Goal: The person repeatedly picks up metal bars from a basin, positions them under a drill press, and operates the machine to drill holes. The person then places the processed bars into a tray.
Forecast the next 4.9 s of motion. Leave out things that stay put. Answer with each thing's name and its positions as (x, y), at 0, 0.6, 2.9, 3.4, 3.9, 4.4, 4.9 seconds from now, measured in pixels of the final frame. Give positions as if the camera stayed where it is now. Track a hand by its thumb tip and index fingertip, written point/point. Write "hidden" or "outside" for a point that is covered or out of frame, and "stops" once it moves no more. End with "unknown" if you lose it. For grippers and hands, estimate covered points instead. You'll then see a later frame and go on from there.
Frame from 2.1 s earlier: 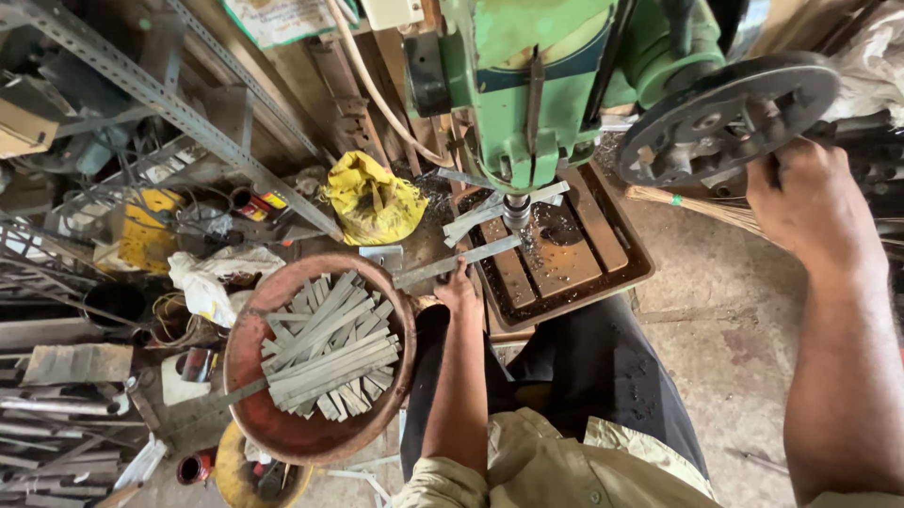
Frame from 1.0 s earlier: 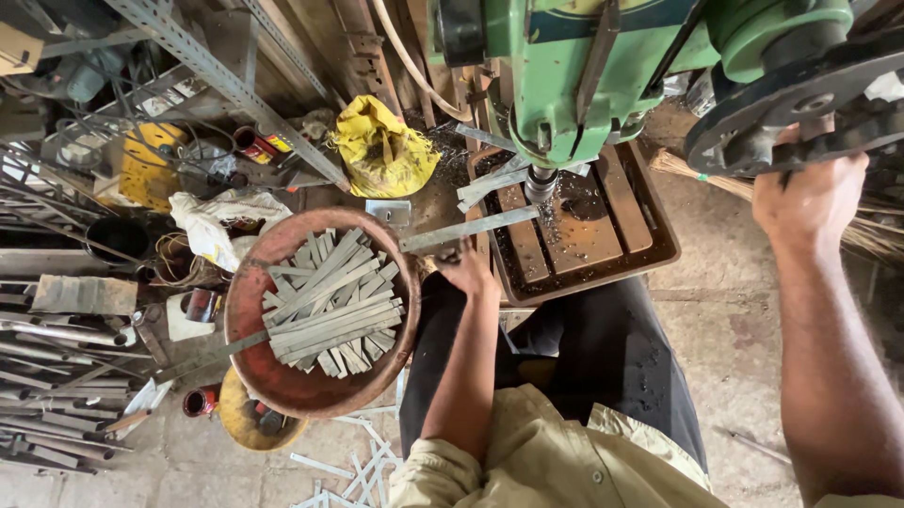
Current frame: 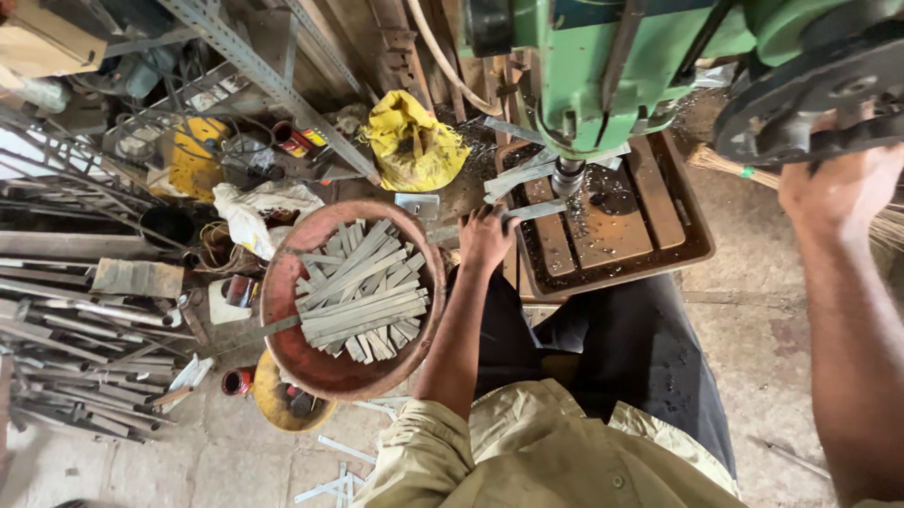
black drill press handwheel: (840, 96) (841, 95) (804, 90) (874, 82) (863, 85) (860, 91) (885, 98)
flat grey metal bar: hidden hidden (386, 293) (432, 245) (489, 242) (500, 232) (502, 228)
left hand: (513, 221)/(503, 216) (511, 217)/(496, 223) (401, 285)/(393, 270) (441, 244)/(439, 243) (498, 239)/(484, 244) (516, 221)/(494, 220) (510, 225)/(497, 223)

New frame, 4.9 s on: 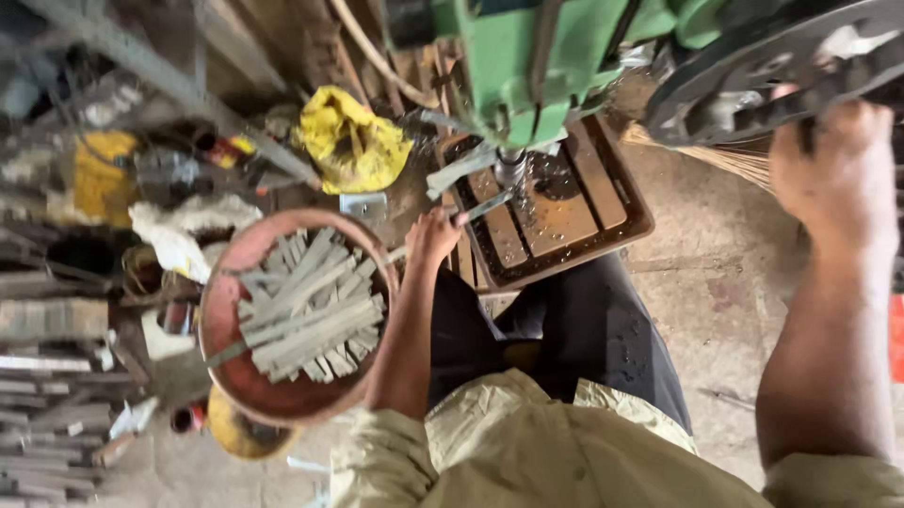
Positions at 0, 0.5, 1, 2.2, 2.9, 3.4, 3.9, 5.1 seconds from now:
black drill press handwheel: (780, 73) (732, 101) (773, 90) (782, 78) (764, 72) (756, 68) (748, 68) (741, 51)
right hand: (783, 129)/(793, 136) (744, 116)/(760, 84) (722, 110)/(749, 89) (722, 119)/(736, 103) (705, 114)/(725, 103) (718, 111)/(736, 78) (724, 109)/(725, 99) (777, 110)/(785, 115)

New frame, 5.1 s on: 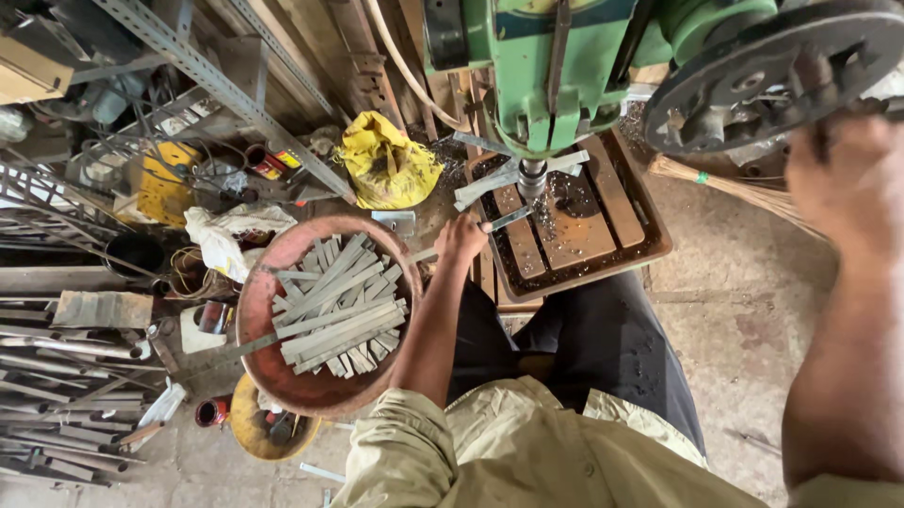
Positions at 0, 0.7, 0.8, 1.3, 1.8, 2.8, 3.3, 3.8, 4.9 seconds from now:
black drill press handwheel: (770, 80) (758, 90) (761, 87) (786, 90) (782, 93) (793, 90) (788, 105) (787, 103) (779, 99)
left hand: (481, 229)/(472, 234) (454, 232)/(437, 229) (462, 232)/(449, 228) (470, 231)/(450, 226) (471, 231)/(451, 228) (464, 237)/(445, 246) (480, 229)/(474, 229) (482, 231)/(473, 227) (488, 227)/(465, 232)
right hand: (801, 133)/(810, 138) (799, 129)/(810, 144) (800, 130)/(812, 147) (800, 147)/(806, 160) (768, 121)/(765, 123) (754, 141)/(773, 115) (739, 138)/(755, 126) (734, 131)/(751, 117) (740, 124)/(746, 110)

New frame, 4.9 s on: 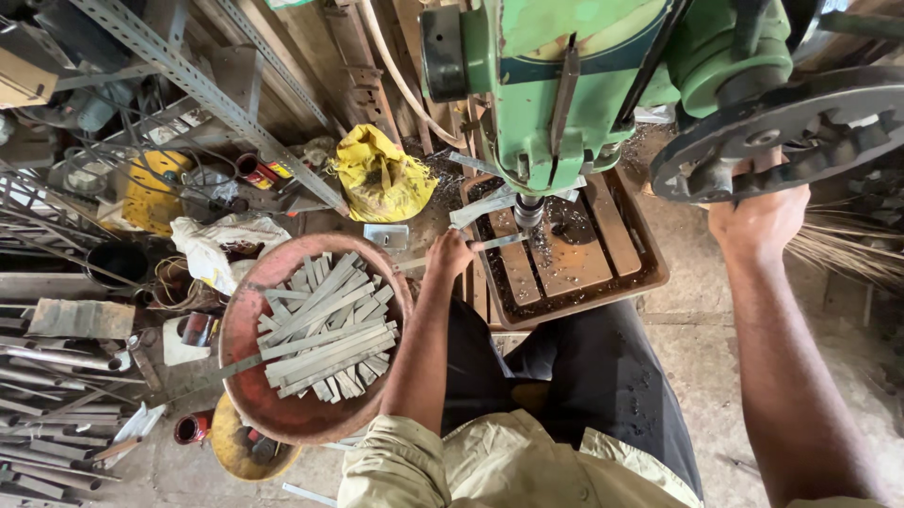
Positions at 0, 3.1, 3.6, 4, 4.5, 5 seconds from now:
black drill press handwheel: (780, 137) hidden (769, 138) (773, 127) (778, 130) (795, 123)
flat grey metal bar: hidden (348, 290) (467, 276) (462, 255) stops
left hand: (482, 245)/(459, 249) (357, 299)/(356, 297) (477, 270)/(460, 279) (471, 248)/(459, 250) (476, 247)/(461, 248) (475, 248)/(466, 244)

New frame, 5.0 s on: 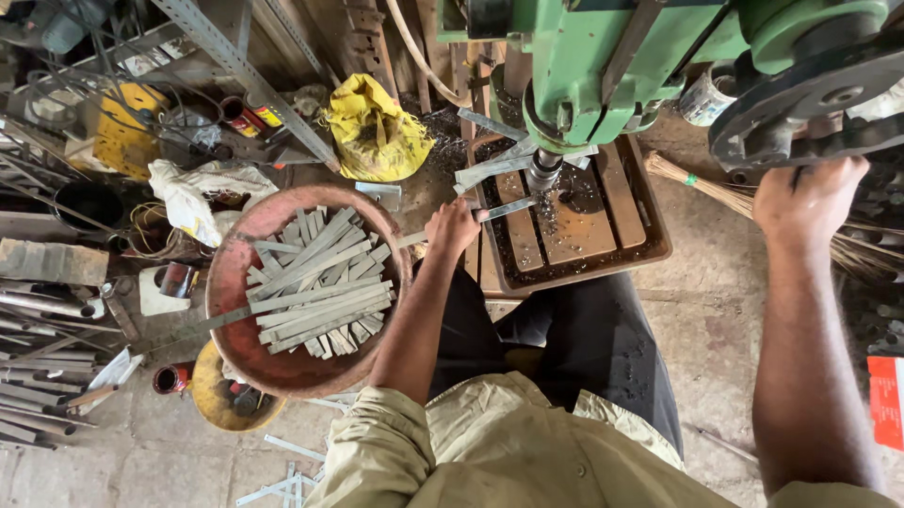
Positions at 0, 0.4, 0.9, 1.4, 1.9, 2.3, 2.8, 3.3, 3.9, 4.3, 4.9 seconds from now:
black drill press handwheel: (833, 102) (833, 99) (831, 101) (821, 106) (814, 105) (811, 102) (811, 103) (809, 90) (835, 95) (826, 117) (816, 106)
flat grey metal bar: (466, 222) (467, 223) (466, 222) (466, 222) (462, 222) (461, 223) (463, 221) (459, 220) (434, 215) (467, 219) (457, 212)
left hand: (478, 217)/(469, 211) (478, 222)/(464, 214) (478, 221)/(464, 214) (477, 219)/(462, 214) (475, 219)/(461, 211) (475, 220)/(462, 216) (476, 216)/(463, 214) (473, 218)/(463, 220) (407, 215)/(415, 207) (464, 218)/(451, 210) (457, 217)/(448, 210)
right hand: (799, 157)/(811, 139) (782, 145)/(805, 122) (776, 142)/(809, 110) (766, 133)/(789, 109) (763, 131)/(780, 115) (768, 135)/(778, 120) (771, 136)/(771, 129) (828, 150)/(827, 169) (852, 139)/(856, 131) (842, 149)/(844, 160) (827, 158)/(823, 168)

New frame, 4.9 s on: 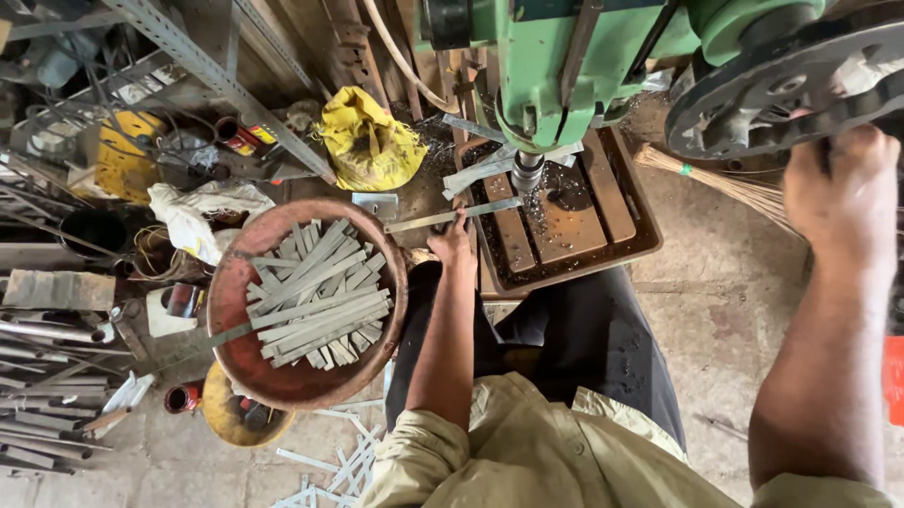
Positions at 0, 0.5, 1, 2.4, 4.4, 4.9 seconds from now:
flat grey metal bar: (453, 214) (456, 215) (458, 216) (462, 215) (412, 244) hidden
left hand: (453, 219)/(445, 213) (461, 215)/(450, 209) (465, 215)/(449, 213) (473, 213)/(457, 215) (418, 243)/(411, 251) (316, 334)/(309, 329)
right hand: (808, 139)/(806, 149) (800, 128)/(794, 130) (777, 148)/(793, 125) (768, 131)/(770, 119) (810, 126)/(812, 134) unknown

